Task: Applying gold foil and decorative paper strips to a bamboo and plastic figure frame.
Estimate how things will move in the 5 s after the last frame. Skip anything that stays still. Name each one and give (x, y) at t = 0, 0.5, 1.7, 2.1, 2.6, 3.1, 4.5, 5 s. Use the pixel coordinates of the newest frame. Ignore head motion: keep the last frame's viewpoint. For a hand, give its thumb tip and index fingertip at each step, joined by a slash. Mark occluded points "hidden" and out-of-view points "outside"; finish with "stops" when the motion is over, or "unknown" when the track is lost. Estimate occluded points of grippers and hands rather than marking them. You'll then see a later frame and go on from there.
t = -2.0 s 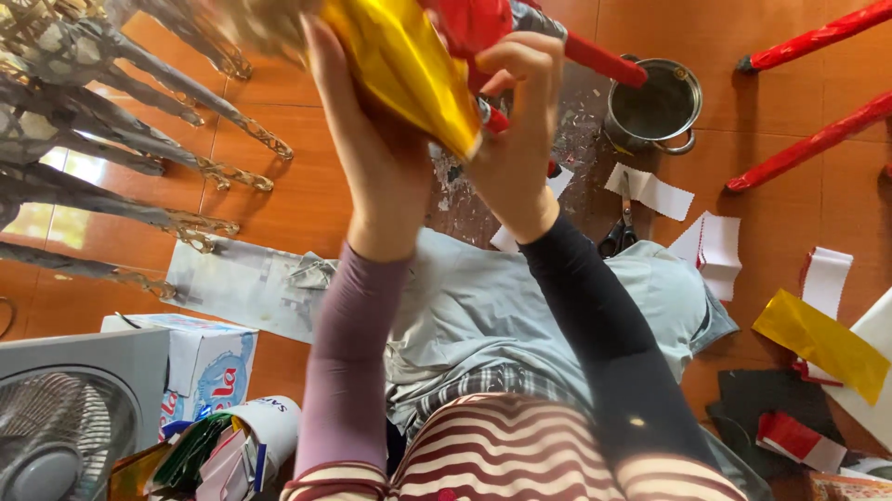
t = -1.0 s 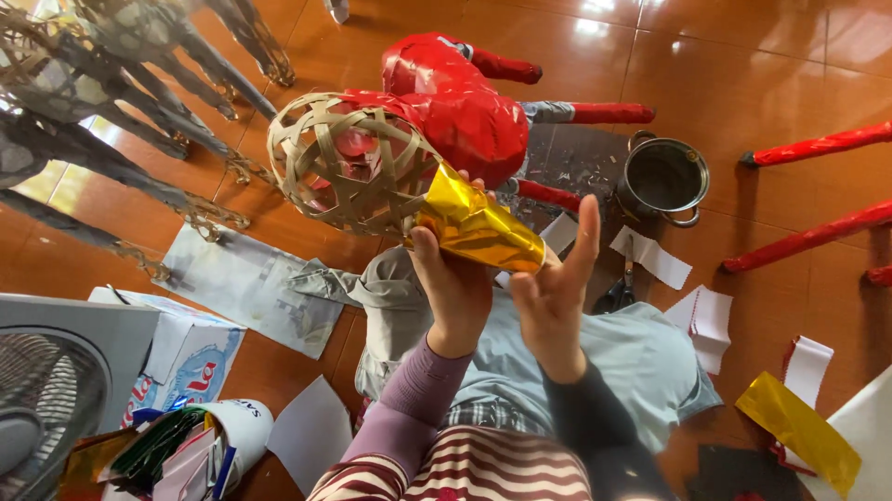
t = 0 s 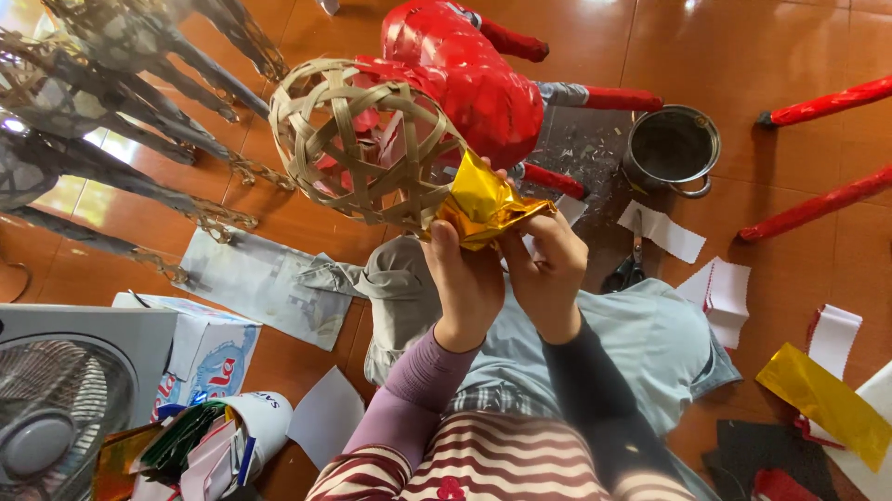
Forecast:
red paper horse figure with woven bamboo head: (449, 100) (450, 96) (453, 81) (452, 79) (460, 78) (464, 73) (496, 39) (498, 91)
crinkled gold foil wrap: (485, 203) (491, 192) (488, 173) (485, 166) (481, 156) (479, 150) outside outside
left hand: (431, 228)/(463, 168) (437, 216)/(461, 165) (432, 191)/(433, 141) (435, 182)/(424, 142) (426, 169)/(418, 130) (429, 163)/(421, 122) outside outside
right hand: (499, 231)/(513, 217) (506, 217)/(521, 204) (496, 183)/(504, 163) (468, 171)/(506, 115) (504, 169)/(535, 157) (513, 180)/(524, 175) (525, 44)/outside (515, 66)/(523, 53)

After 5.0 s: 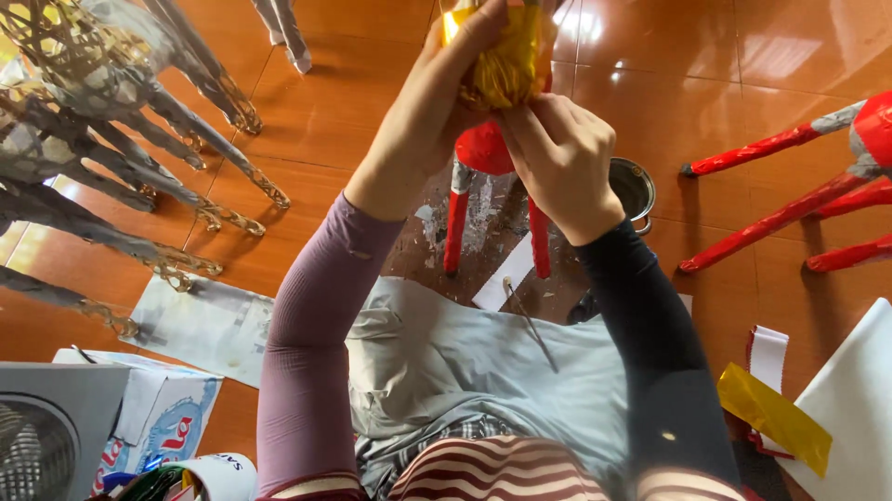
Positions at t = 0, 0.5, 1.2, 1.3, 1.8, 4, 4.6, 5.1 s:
red paper horse figure with woven bamboo head: (488, 139) (496, 147) (510, 163) (513, 166) (513, 161) (484, 89) (476, 96) (475, 98)
crinkled gold foil wrap: (502, 63) (518, 79) (540, 108) (545, 112) (550, 108) (540, 115) (536, 109) (534, 119)
left hand: (481, 11)/outside (503, 41)/(508, 15) (531, 71)/(526, 40) (535, 77)/(528, 46) (537, 77)/(527, 44) (517, 164)/(521, 104) (537, 136)/(538, 122) (529, 135)/(538, 121)
right hand: (502, 119)/(509, 109) (519, 138)/(528, 130) (542, 154)/(549, 156) (541, 149)/(546, 147) (544, 166)/(544, 163) (667, 59)/(667, 67) (553, 142)/(516, 115) (546, 159)/(635, 104)

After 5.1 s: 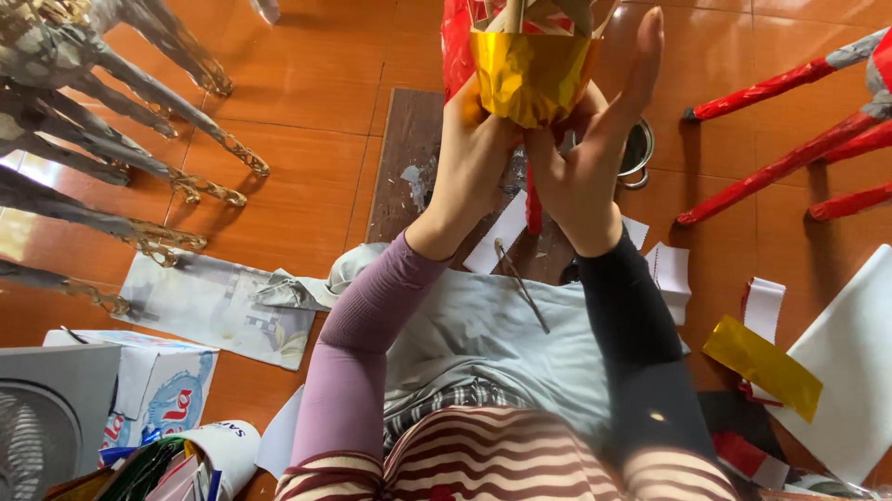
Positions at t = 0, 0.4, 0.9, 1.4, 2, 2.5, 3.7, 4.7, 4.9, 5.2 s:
red paper horse figure with woven bamboo head: (463, 53) (463, 50) (463, 47) (469, 41) (488, 125) stops
crinkled gold foil wrap: (532, 77) (535, 74) (530, 72) (528, 81) (603, 121) stops
thin glue brush: (523, 287) (523, 287) (523, 287) (523, 287) (515, 266) (543, 265) (522, 251) (508, 289) (505, 296) (485, 225)
white-backed red paper strip: (498, 234) (498, 234) (498, 234) (498, 234) (498, 234) (476, 268) (493, 241) stops
left hand: (526, 96)/(535, 79) (521, 93)/(533, 69) (522, 78)/(496, 3) (520, 99)/(468, 14) (480, 247)/(477, 241) (487, 270)/(471, 253) (479, 271)/(478, 267) (485, 264)/(491, 265) (484, 263)/(491, 263) (491, 271)/(502, 271)
right hand: (545, 123)/(649, 54) (538, 101)/(643, 36) (548, 108)/(626, 33) (557, 159)/(646, 101) (518, 303)/(528, 293) (555, 290)/(555, 277) (539, 289)/(535, 270) (509, 315)/(506, 305) (522, 320)/(522, 313) (503, 257)/(500, 240)

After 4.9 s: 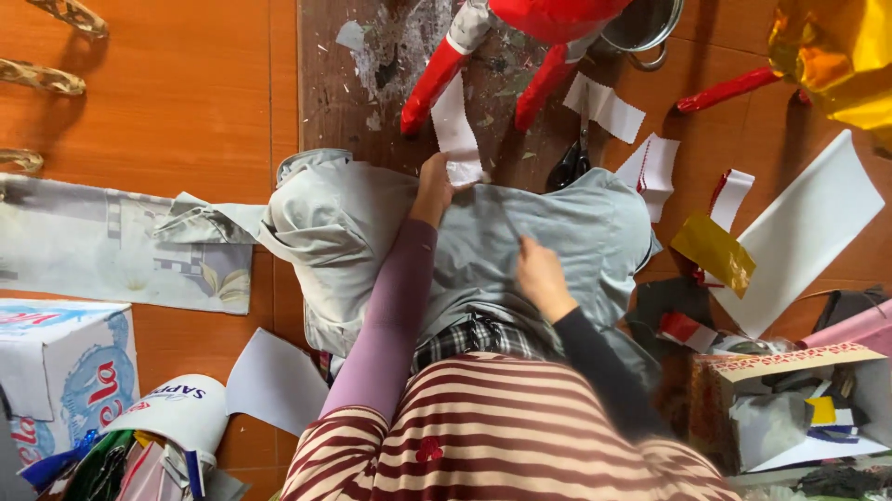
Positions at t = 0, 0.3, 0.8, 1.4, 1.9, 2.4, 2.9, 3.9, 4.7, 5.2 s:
thin glue brush: (507, 223) (483, 133) (503, 111) (631, 78) (658, 65) stops
white-backed red paper strip: (456, 131) (461, 130) (465, 140) (510, 200) (594, 242) (717, 242) outside hidden hidden hidden
left hand: (449, 151)/(456, 149) (458, 160)/(468, 157) (456, 166)/(465, 162) (483, 192)/(496, 164) (514, 233)/(533, 193) (472, 167)/(540, 110) outside unknown
right hand: (521, 244)/(518, 232) (497, 166)/(492, 141) (510, 165)/(513, 143) (644, 116)/(646, 100) (619, 141)/(556, 134) (687, 155)/(585, 104) outside outside outside unknown

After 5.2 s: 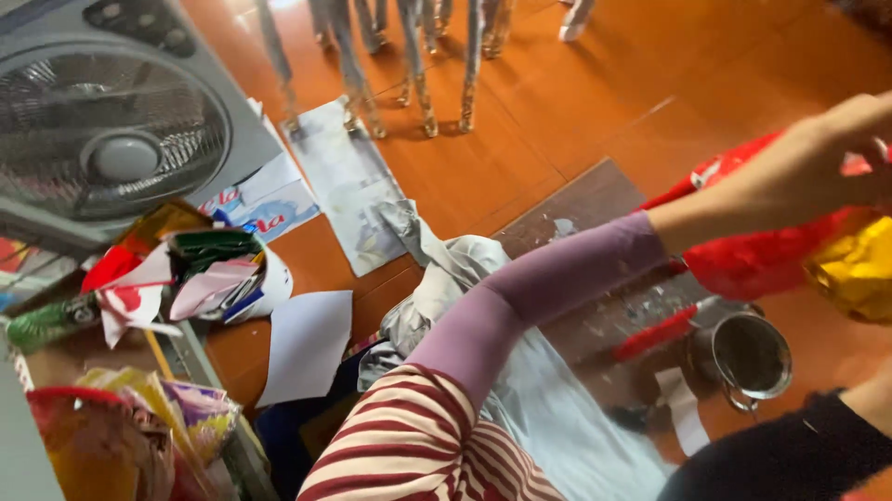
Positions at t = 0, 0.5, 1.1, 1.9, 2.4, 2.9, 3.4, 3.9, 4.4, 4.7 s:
white-backed red paper strip: outside (884, 107) hidden hidden hidden hidden hidden hidden hidden hidden
white-backed red paper strip with zigzag edge: outside outside outside outside outside outside (713, 422) (632, 323) (626, 314) (641, 306)
black-handled pinking shears: (634, 415) (634, 415) (634, 415) (634, 415) (634, 415) (634, 415) (634, 415) (634, 415) (668, 434) (693, 437)
left hand: outside outside (579, 293)/(579, 297) (504, 413)/(489, 417) (528, 373)/(522, 378) (533, 369)/(532, 373) (624, 382)/(618, 409) (619, 317)/(627, 336) (616, 320)/(627, 315) (624, 317)/(634, 295)

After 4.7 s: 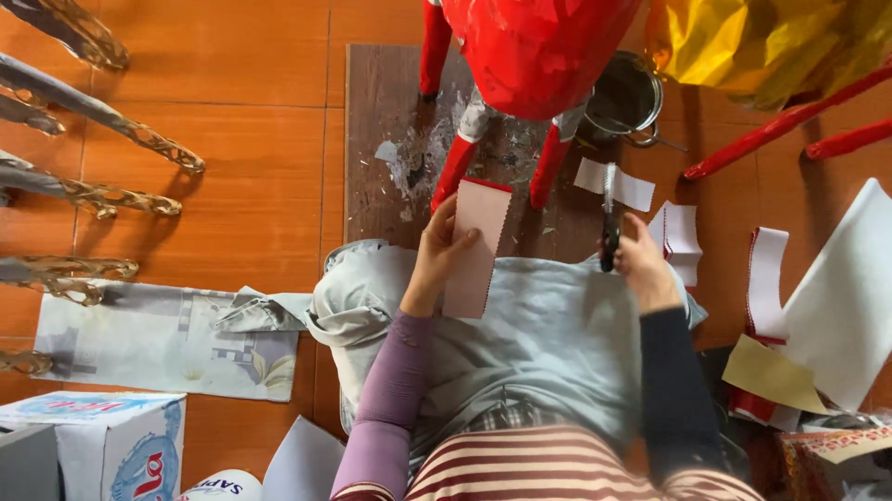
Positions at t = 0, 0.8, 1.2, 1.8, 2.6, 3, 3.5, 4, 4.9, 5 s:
white-backed red paper strip with zigzag edge: (475, 250) (497, 257) (494, 254) (507, 267) (526, 264) (528, 243) (492, 263) (484, 273) (493, 282) (489, 271)
black-handled pinking shears: (609, 223) (566, 311) (568, 306) (558, 307) (585, 225) (528, 309) (462, 352) (548, 310) (556, 286) (586, 237)
left hand: (476, 232)/(465, 196) (486, 247)/(476, 200) (484, 246)/(473, 200) (501, 272)/(509, 229) (518, 263)/(519, 219) (466, 238)/(487, 259) (487, 250)/(502, 249) (477, 251)/(489, 260) (497, 271)/(491, 286) (489, 255)/(490, 272)
right hand: (607, 242)/(619, 214) (588, 365)/(544, 304) (596, 359)/(545, 305) (597, 342)/(537, 313) (549, 258)/(580, 215) (526, 290)/(543, 270) (488, 360)/(466, 336) (551, 358)/(526, 303) (561, 313)/(538, 286) (568, 262)/(568, 237)

